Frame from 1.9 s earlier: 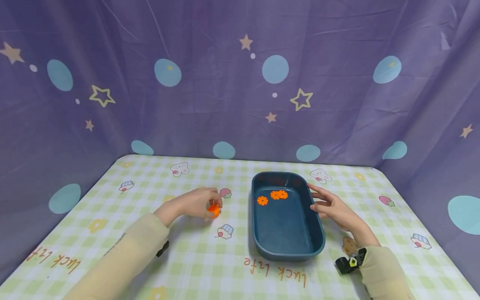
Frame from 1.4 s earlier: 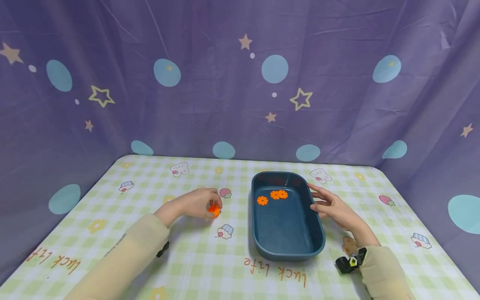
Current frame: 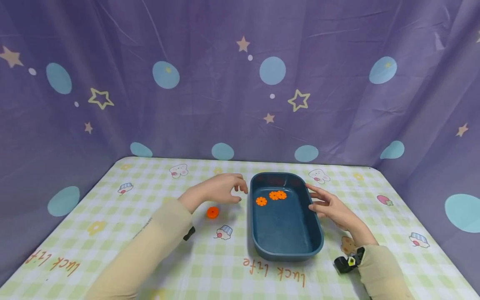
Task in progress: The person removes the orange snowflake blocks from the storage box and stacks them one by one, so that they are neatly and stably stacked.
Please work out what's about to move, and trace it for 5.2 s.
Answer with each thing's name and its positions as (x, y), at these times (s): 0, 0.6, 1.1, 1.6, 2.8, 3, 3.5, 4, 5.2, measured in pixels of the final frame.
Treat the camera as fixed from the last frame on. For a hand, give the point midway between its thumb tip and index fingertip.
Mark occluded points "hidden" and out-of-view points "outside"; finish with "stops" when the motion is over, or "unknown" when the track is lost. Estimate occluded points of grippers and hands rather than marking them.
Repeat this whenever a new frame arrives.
orange snowflake block: (281, 195) (281, 195) (281, 195) (281, 195) (282, 200) (282, 201) (283, 202) (281, 200) (263, 192)
left hand: (238, 197) (261, 198) (271, 197) (278, 198) (279, 203) (279, 203) (279, 204) (277, 201) (258, 194)

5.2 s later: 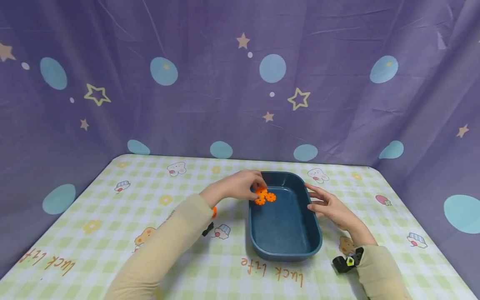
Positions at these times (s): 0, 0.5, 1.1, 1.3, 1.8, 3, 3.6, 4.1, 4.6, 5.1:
orange snowflake block: (262, 192) (251, 191) (237, 192) (230, 195) (220, 200) (211, 210) (211, 210) (211, 211) (211, 211) hidden
left hand: (257, 194) (247, 191) (232, 194) (226, 196) (217, 201) (208, 212) (209, 211) (218, 200) (241, 193) (260, 194)

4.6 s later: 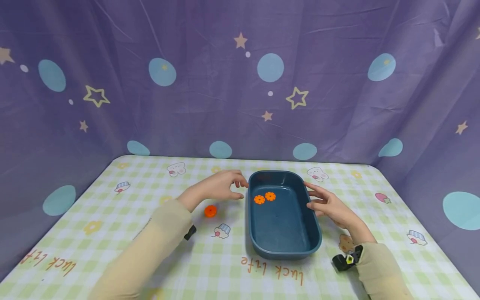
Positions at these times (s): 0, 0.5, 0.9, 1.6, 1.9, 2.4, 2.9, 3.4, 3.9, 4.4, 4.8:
left hand: (240, 193) (260, 193) (266, 197) (269, 199) (267, 201) (265, 203) (266, 203) (265, 205) (264, 202) (265, 200) (260, 196)

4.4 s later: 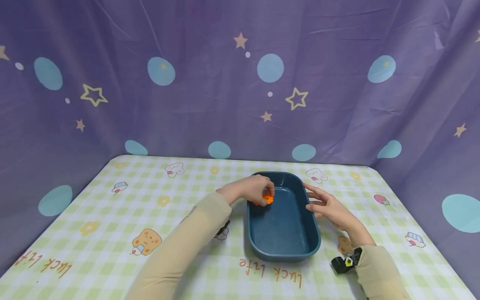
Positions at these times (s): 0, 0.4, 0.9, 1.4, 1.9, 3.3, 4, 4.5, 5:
orange snowflake block: (269, 199) (262, 196) (253, 194) (237, 195) (221, 201) (210, 210) stops
left hand: (264, 201) (259, 197) (249, 195) (234, 197) (217, 203) (207, 212) (207, 213) (212, 205) (236, 197)

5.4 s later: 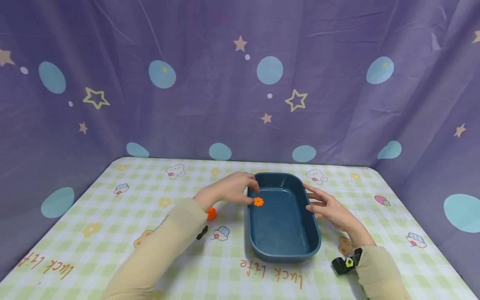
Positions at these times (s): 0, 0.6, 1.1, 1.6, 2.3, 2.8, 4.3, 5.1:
orange snowflake block: (258, 202) (258, 202) (262, 201) (262, 205) (265, 205) (267, 208) (246, 197) (215, 205)
left hand: (250, 197) (259, 202) (256, 204) (255, 204) (258, 208) (258, 208) (242, 199) (212, 207)

